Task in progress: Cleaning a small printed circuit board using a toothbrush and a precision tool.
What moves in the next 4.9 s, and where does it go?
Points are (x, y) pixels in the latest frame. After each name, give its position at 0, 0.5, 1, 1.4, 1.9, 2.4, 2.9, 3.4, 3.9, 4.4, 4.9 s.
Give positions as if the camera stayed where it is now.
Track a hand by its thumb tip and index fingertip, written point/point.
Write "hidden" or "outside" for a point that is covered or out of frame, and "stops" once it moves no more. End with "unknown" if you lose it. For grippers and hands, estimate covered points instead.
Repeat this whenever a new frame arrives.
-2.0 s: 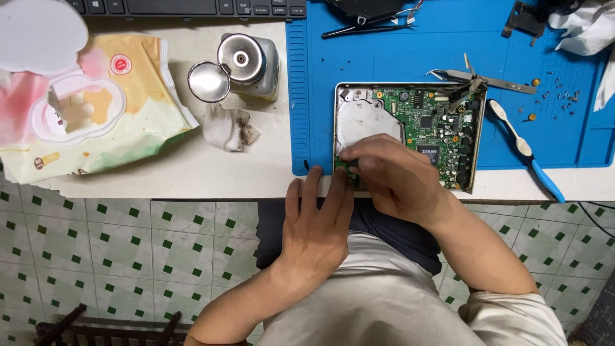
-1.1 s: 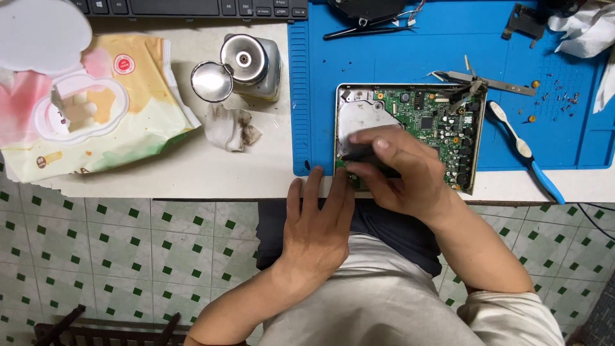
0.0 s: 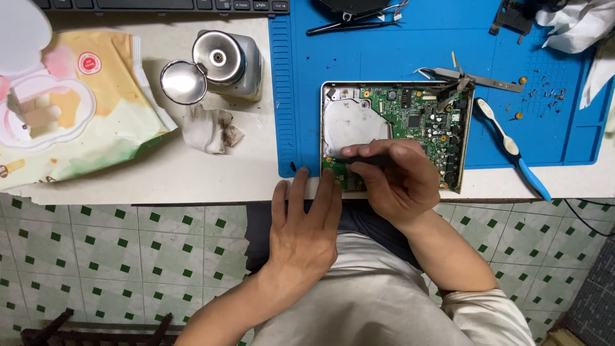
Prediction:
black precision tool: (370, 160) (366, 159) (350, 162) (344, 166) (342, 162) (344, 167) (344, 159) (344, 165) (337, 161) (342, 162) (333, 166)
right hand: (360, 164)/(398, 150) (356, 162)/(385, 149) (341, 163)/(347, 156) (343, 165)/(353, 165) (346, 170)/(337, 158) (346, 170)/(340, 164) (351, 165)/(353, 153) (335, 170)/(340, 159) (346, 168)/(332, 163) (328, 170)/(344, 160) (345, 170)/(335, 179)

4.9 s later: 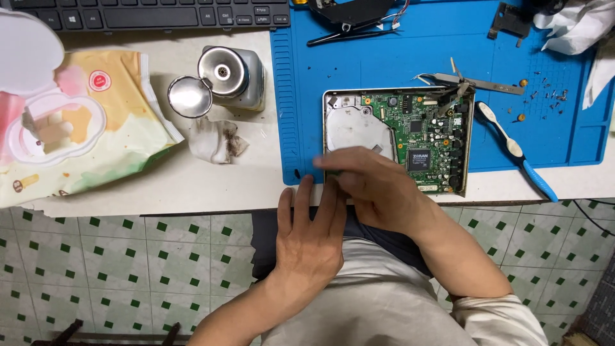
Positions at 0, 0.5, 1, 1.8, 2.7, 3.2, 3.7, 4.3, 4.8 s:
black precision tool: (336, 173) (348, 167) (345, 175) (405, 141) (389, 141) (390, 140) (390, 140) (378, 169) (381, 168)
right hand: (348, 177)/(338, 186) (335, 176)/(364, 181) (357, 172)/(333, 169) (391, 146)/(449, 117) (373, 145)/(419, 117) (369, 144)/(415, 115) (370, 146)/(415, 117) (355, 174)/(396, 157) (363, 172)/(404, 155)

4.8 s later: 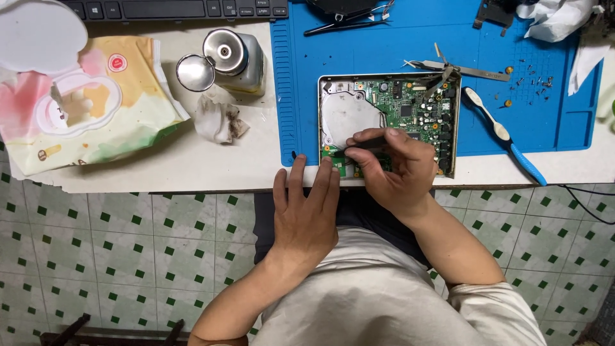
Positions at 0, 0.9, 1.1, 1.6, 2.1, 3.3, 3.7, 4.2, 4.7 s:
black precision tool: (368, 144) (368, 144) (355, 151) (344, 154) (336, 149) (341, 150) (339, 147) (328, 151) (340, 148)
right hand: (352, 150)/(388, 130) (349, 149)/(385, 130) (340, 155)/(366, 148) (341, 159)/(350, 153) (329, 160)/(343, 144) (338, 157)/(351, 142) (329, 154)/(344, 137) (321, 154)/(328, 147) (326, 155)/(350, 143)

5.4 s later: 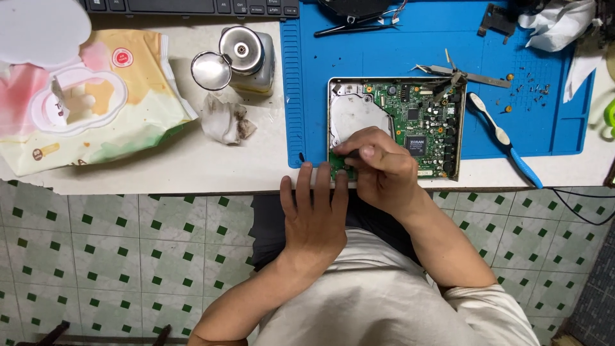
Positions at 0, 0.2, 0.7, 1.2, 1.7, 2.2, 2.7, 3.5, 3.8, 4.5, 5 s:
black precision tool: (353, 154) (347, 151) (347, 154) (365, 150) (465, 126) (438, 81) (381, 23) (383, 20) (405, 44) (394, 156) (393, 160)
left hand: (324, 205)/(344, 172) (320, 206)/(343, 172) (323, 204)/(345, 173) (325, 204)/(345, 172) (330, 221)/(354, 187) (322, 210)/(342, 182) (317, 192)/(340, 178) (321, 190)/(340, 181) (323, 191)/(340, 179) (318, 188)/(344, 178) (331, 192)/(342, 180)
right hand: (349, 152)/(360, 153) (339, 156)/(352, 149) (343, 150)/(354, 153) (352, 152)/(376, 137) (449, 126)/(516, 111) (428, 90)/(484, 59) (376, 38)/outside (375, 41)/outside (398, 59)/(448, 17) (391, 164)/(429, 148) (387, 163)/(427, 150)

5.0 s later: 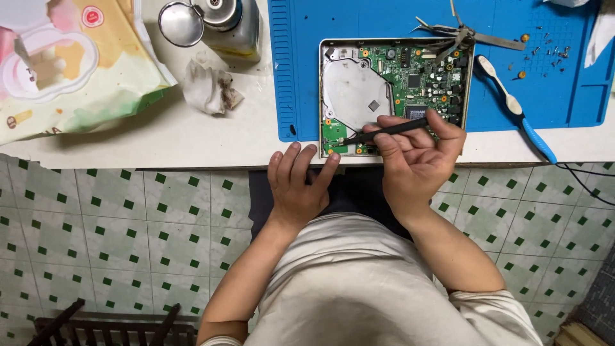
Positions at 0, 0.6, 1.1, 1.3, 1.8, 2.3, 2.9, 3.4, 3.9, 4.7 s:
black precision tool: (388, 132) (386, 131) (391, 128) (391, 128) (393, 127) (398, 123) (400, 119) (405, 113) (410, 97) (413, 96)
left hand: (324, 169)/(335, 156) (311, 174)/(342, 155) (309, 176)/(339, 158) (311, 175)/(338, 157) (320, 175)/(336, 156) (332, 152)/(325, 125) (327, 150)/(323, 137) (334, 152)/(324, 131) (330, 156)/(329, 115) (332, 148)/(328, 119)
right hand: (382, 135)/(425, 120) (376, 136)/(428, 114) (383, 133)/(433, 111) (384, 132)/(433, 112) (386, 132)/(437, 110) (394, 124)/(443, 102) (396, 121)/(442, 97) (403, 113)/(452, 92) (409, 97)/(461, 76) (405, 102)/(459, 74)

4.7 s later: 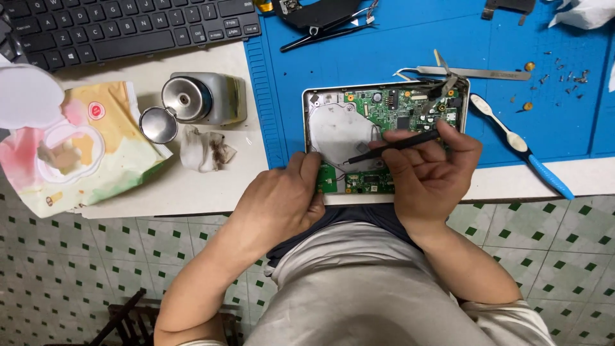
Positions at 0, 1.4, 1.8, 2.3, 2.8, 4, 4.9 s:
black precision tool: (396, 146) (407, 143) (401, 147) (397, 148) (398, 149) (351, 172) (353, 168)
pump dispenser bottle with metal flip lid: (204, 99) (204, 99) (204, 99) (204, 99) (191, 82) stops
left hand: (319, 198)/(315, 167) (284, 88)/(290, 82) (283, 89)/(302, 67) (270, 116)/(281, 89) (211, 73)/(124, 94) (326, 198)/(304, 172) (325, 195)/(305, 177)
right hand: (389, 151)/(443, 124) (404, 148)/(453, 122) (394, 156)/(447, 128) (391, 157)/(446, 130) (395, 153)/(450, 129) (347, 175)/(375, 169) (345, 168)/(375, 160)

